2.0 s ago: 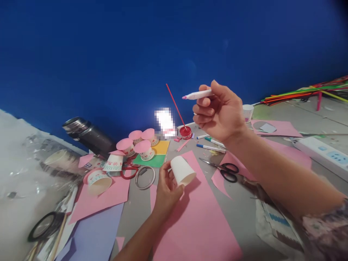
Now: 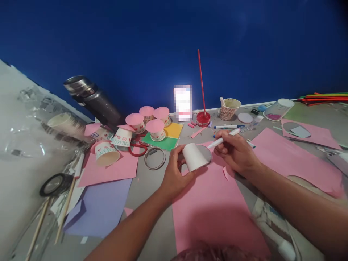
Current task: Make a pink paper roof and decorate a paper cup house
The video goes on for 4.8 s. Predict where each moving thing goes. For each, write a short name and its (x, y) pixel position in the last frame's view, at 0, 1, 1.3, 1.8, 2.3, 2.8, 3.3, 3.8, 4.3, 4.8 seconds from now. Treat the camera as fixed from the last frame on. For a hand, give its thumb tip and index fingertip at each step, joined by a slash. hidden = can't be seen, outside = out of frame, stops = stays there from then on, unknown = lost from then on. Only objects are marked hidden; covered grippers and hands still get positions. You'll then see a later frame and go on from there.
white paper cup: (195, 157) (198, 163) (213, 185) (200, 175) (196, 178) (199, 179) (197, 168) stops
white marker with pink end: (223, 138) (242, 147) (243, 148) (241, 154) (235, 160) (213, 166) (233, 161) (234, 178) (233, 181) (233, 183)
left hand: (197, 173)/(186, 149) (198, 176)/(192, 151) (204, 200)/(205, 166) (208, 188)/(195, 158) (205, 197)/(195, 161) (209, 200)/(196, 162) (196, 185)/(191, 156) (193, 181)/(189, 155) stops
right hand: (220, 132)/(219, 138) (240, 144)/(228, 147) (242, 144)/(227, 146) (239, 147)/(229, 153) (232, 157)/(226, 158) (206, 201)/(201, 164) (222, 170)/(217, 154) (224, 178)/(222, 178) (224, 184)/(221, 183) (222, 186)/(219, 185)

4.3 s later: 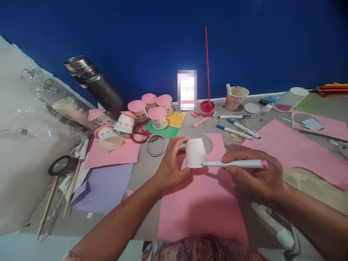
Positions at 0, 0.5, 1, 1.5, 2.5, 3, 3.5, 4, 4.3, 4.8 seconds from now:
white paper cup: (196, 153) (196, 154) (197, 155) (198, 156) stops
left hand: (193, 167)/(191, 140) (192, 167)/(192, 140) (192, 169)/(193, 141) (193, 169)/(195, 143) (194, 170)/(195, 143) (195, 171)/(197, 144) (194, 172)/(196, 144) (195, 172)/(194, 143) stops
right hand: (225, 167)/(221, 166) (223, 169)/(219, 167) (226, 162)/(223, 160) (226, 162)/(222, 160) (226, 165)/(222, 164) (227, 168)/(223, 167) (230, 161)/(224, 160) (230, 166)/(223, 165) (231, 163)/(224, 162) (232, 163)/(228, 160)

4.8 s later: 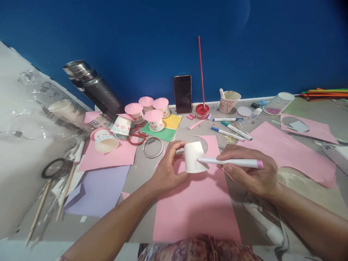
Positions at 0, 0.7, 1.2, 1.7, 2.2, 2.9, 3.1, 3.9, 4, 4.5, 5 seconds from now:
white marker with pink end: (231, 162) (229, 165) (233, 162) (234, 161) (235, 160) (236, 160) (236, 160) stops
right hand: (223, 163)/(218, 160) (220, 167)/(215, 164) (225, 163)/(218, 159) (226, 161)/(220, 159) (227, 159)/(220, 159) (228, 157)/(221, 159) (228, 158)/(221, 160) (228, 156)/(224, 159) (229, 154)/(224, 158) (229, 155)/(223, 158) (230, 158)/(224, 158)

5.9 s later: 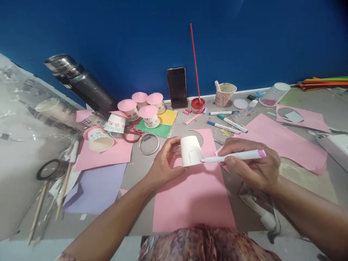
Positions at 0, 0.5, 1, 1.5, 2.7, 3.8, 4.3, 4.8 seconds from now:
white paper cup: (191, 151) (192, 152) (193, 154) (194, 154) (195, 156) stops
left hand: (191, 168)/(184, 140) (191, 168)/(185, 141) (191, 170)/(186, 142) (191, 170)/(186, 142) (190, 172)/(188, 143) stops
right hand: (225, 156)/(218, 158) (225, 153)/(219, 155) (225, 150)/(218, 154) (225, 150)/(218, 154) (223, 150)/(217, 154) (222, 150)/(217, 155) (221, 152)/(215, 157) (218, 156)/(212, 158)

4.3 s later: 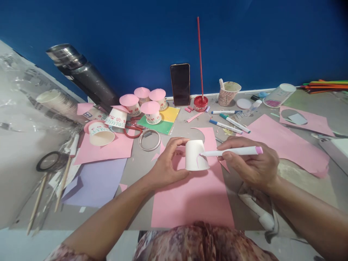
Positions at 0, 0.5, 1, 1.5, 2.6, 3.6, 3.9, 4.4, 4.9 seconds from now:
right hand: (223, 150)/(218, 155) (221, 154)/(215, 156) (224, 149)/(219, 156) (226, 148)/(221, 155) (226, 146)/(222, 151) (230, 143)/(225, 152) (229, 146)/(225, 154) (228, 148)/(224, 156) (222, 154)/(217, 156)

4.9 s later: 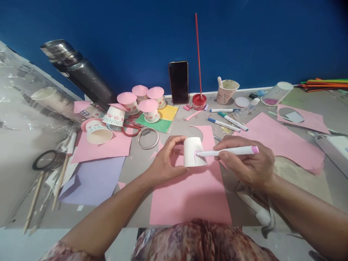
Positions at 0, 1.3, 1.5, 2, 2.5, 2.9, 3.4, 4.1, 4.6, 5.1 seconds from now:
white marker with pink end: (227, 152) (227, 151) (226, 152) (227, 156) (226, 154) (227, 157) (229, 153) (232, 147) stops
right hand: (220, 151)/(214, 153) (220, 149)/(214, 154) (219, 150)/(213, 155) (219, 154)/(213, 159) (218, 153)/(213, 157) (217, 157)/(212, 160) (220, 151)/(216, 154) (223, 145)/(219, 151) (225, 143)/(220, 148) (226, 143)/(220, 149)

